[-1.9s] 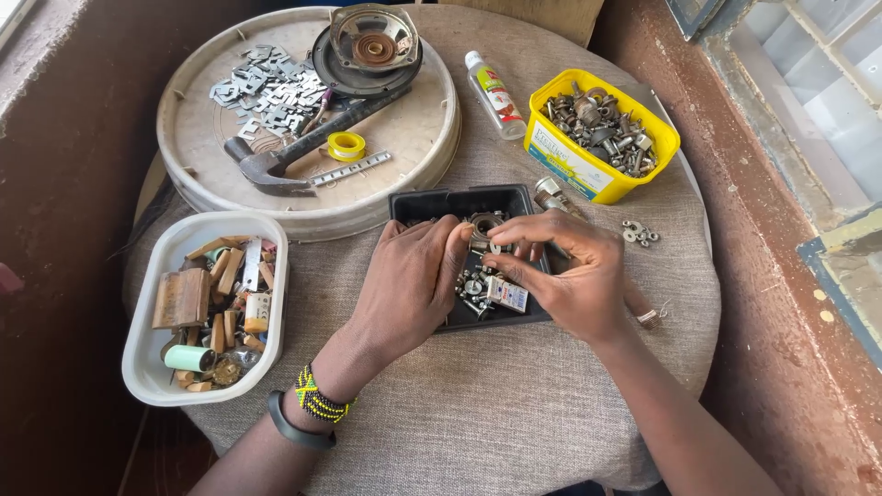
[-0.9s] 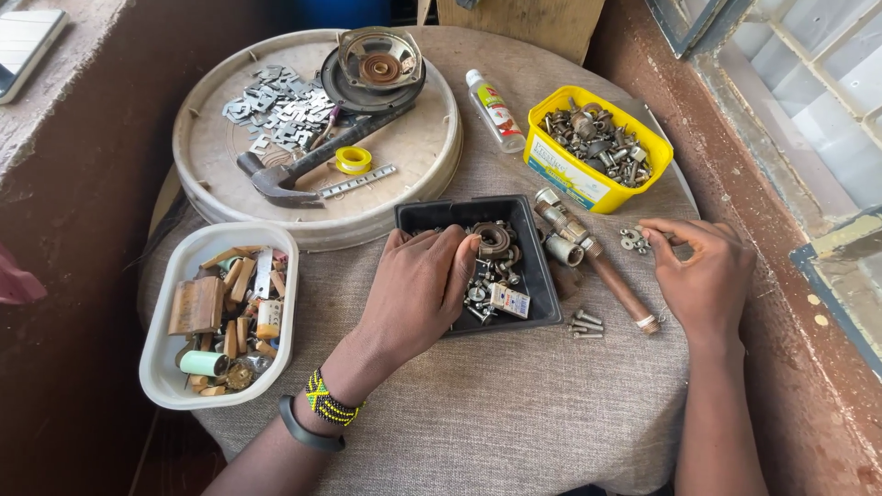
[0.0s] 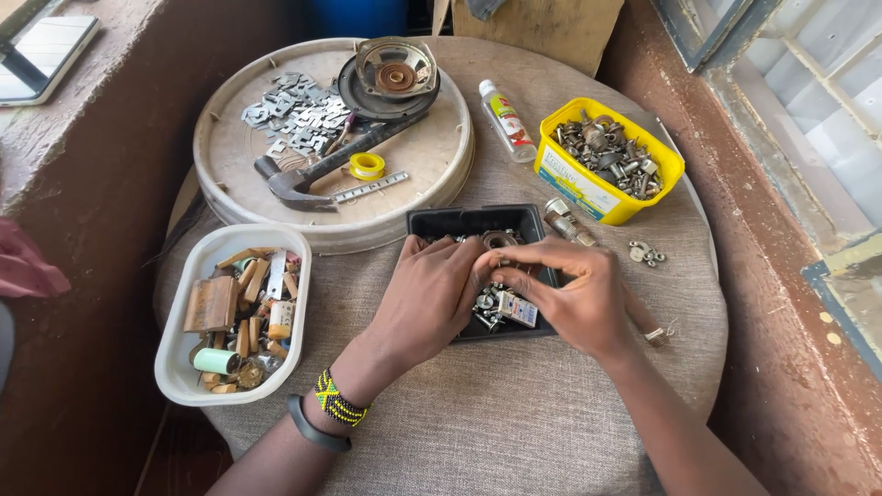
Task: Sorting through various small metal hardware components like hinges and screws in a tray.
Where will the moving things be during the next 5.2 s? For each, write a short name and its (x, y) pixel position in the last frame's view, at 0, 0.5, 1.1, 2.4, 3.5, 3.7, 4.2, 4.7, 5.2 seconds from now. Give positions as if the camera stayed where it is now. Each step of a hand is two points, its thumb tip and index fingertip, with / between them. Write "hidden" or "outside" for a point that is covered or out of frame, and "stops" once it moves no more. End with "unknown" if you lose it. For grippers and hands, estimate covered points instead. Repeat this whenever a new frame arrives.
short silver bolt: (502, 262) (513, 266) (503, 267) hidden (589, 311) (593, 314) (598, 324) hidden hidden
screw with round silver washer: hidden hidden hidden hidden hidden hidden hidden (496, 245) (510, 262)
left hand: (494, 257)/(482, 278) (501, 261)/(491, 285) (491, 253)/(486, 279) (496, 264)/(504, 255) (497, 287)/(489, 289) (492, 294)/(486, 297) (480, 298)/(485, 303) (479, 246)/(487, 245) (504, 264)/(496, 261)
right hand: (497, 271)/(491, 253) (499, 274)/(504, 256) (504, 272)/(506, 254) (643, 249)/(637, 233) (600, 318)/(594, 303) (607, 316)/(598, 306) (613, 323)/(599, 311) (497, 266)/(494, 233) (508, 275)/(516, 246)

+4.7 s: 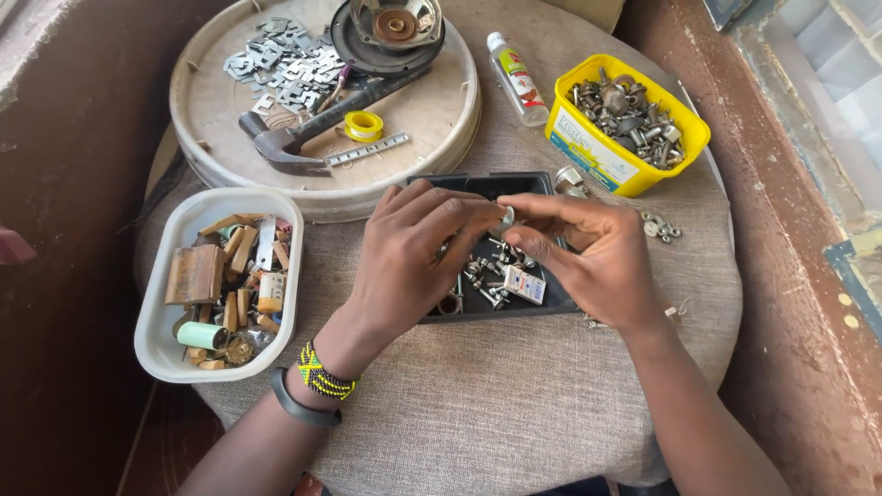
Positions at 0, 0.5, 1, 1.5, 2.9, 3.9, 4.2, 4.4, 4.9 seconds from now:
screw with round silver washer: (507, 216) (523, 235) (521, 238) (521, 239) (521, 249) (523, 243) (519, 246) (518, 245) (517, 238)
left hand: (489, 217)/(499, 215) (516, 237)/(507, 234) (514, 236)/(512, 229) (509, 251)/(505, 246) (514, 251)/(516, 251) (514, 241)/(513, 241) (513, 247)/(513, 243) (511, 243)/(516, 247) (511, 235)/(503, 238)
right hand: (508, 238)/(504, 202) (518, 248)/(529, 217) (518, 247)/(527, 218) (518, 255)/(527, 220) (515, 257)/(518, 241) (521, 246)/(528, 227) (520, 246)/(524, 233) (519, 244)/(522, 235) (518, 238)/(521, 225)

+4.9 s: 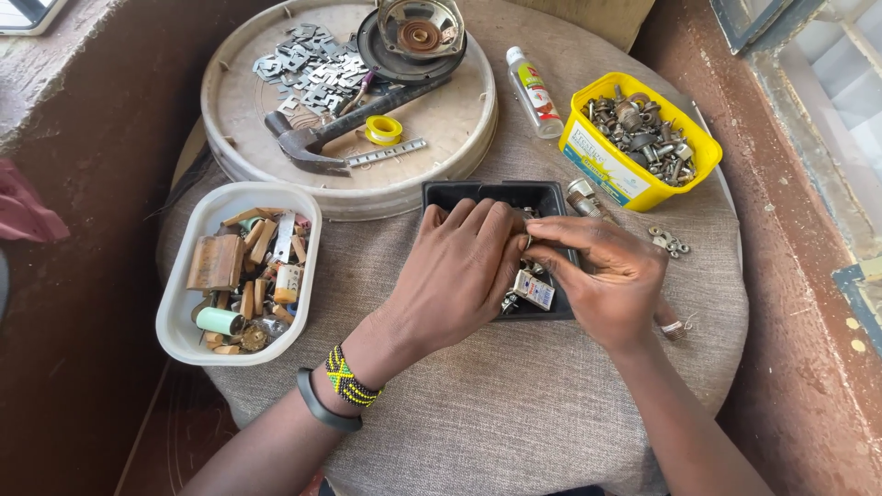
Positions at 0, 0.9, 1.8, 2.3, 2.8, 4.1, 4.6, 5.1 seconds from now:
left hand: (522, 238)/(514, 241) (517, 239)/(523, 237) (518, 245)/(521, 240) (523, 232)/(515, 233) (529, 229)/(522, 224) (545, 265)/(546, 209) (540, 253)/(539, 225) (538, 258)/(540, 216)
right hand: (528, 241)/(532, 228) (530, 242)/(539, 223) (533, 240)/(527, 238) (533, 245)/(536, 215) (542, 239)/(543, 213) (547, 236)/(543, 235) stops

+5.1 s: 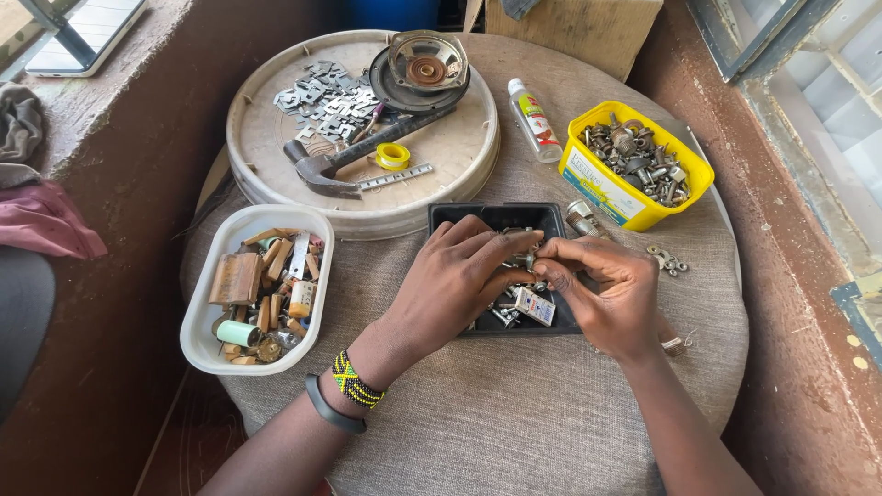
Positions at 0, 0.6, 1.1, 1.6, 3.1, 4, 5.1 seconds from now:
left hand: (537, 275)/(538, 235) (513, 254)/(525, 253) (520, 258)/(518, 249) (519, 258)/(517, 255) (523, 260)/(520, 282) (532, 266)/(529, 260) (536, 264)/(533, 266)
right hand: (540, 258)/(537, 254) (533, 264)/(529, 239) (530, 261)/(531, 245) (531, 265)/(538, 244) (531, 269)/(538, 262) (537, 272)/(544, 255) (535, 278)/(545, 258)

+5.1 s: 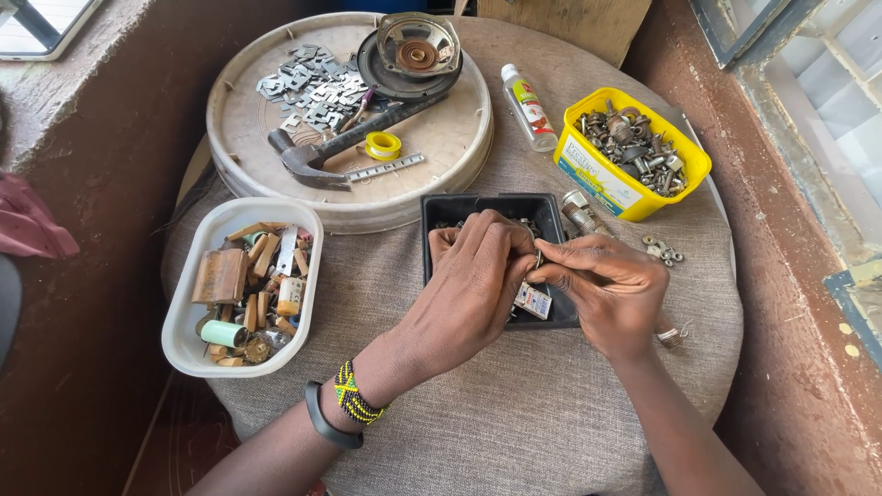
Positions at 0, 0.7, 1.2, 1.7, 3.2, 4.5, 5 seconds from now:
left hand: (534, 257)/(531, 259) (537, 259)/(531, 250) (539, 258)/(542, 253) (536, 262)/(539, 256) (535, 269)/(517, 269) (522, 258)/(540, 244) (533, 260)/(530, 254)

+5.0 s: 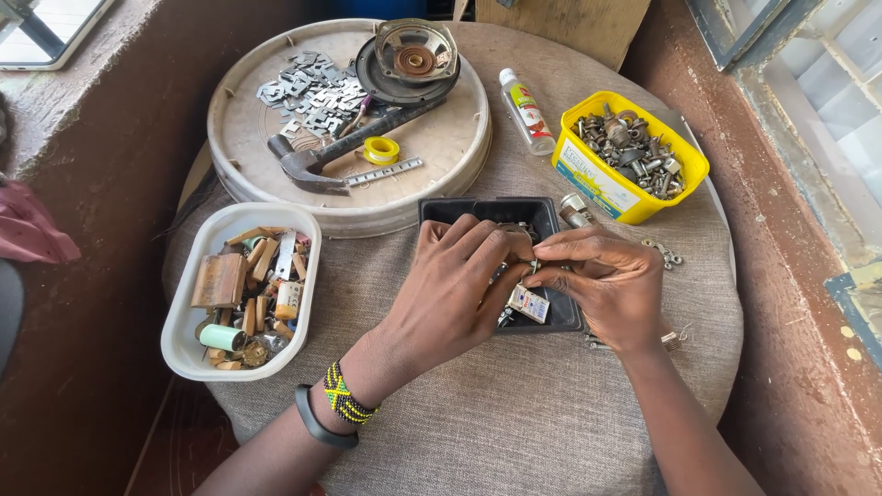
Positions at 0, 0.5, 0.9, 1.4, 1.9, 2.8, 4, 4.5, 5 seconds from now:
left hand: (526, 266)/(524, 260) (526, 261)/(528, 253) (529, 257)/(533, 244) (516, 256)/(529, 254) (525, 257)/(531, 250) (524, 262)/(531, 258) (526, 255)/(521, 250) (524, 266)/(522, 256) (518, 255)/(519, 246)
right hand: (524, 279)/(537, 256) (525, 282)/(537, 257) (539, 270)/(549, 246) (532, 274)/(543, 251) (539, 270)/(549, 247) (537, 269)/(542, 253) (535, 267)/(536, 241) (531, 269)/(533, 248) (546, 265)/(544, 249)

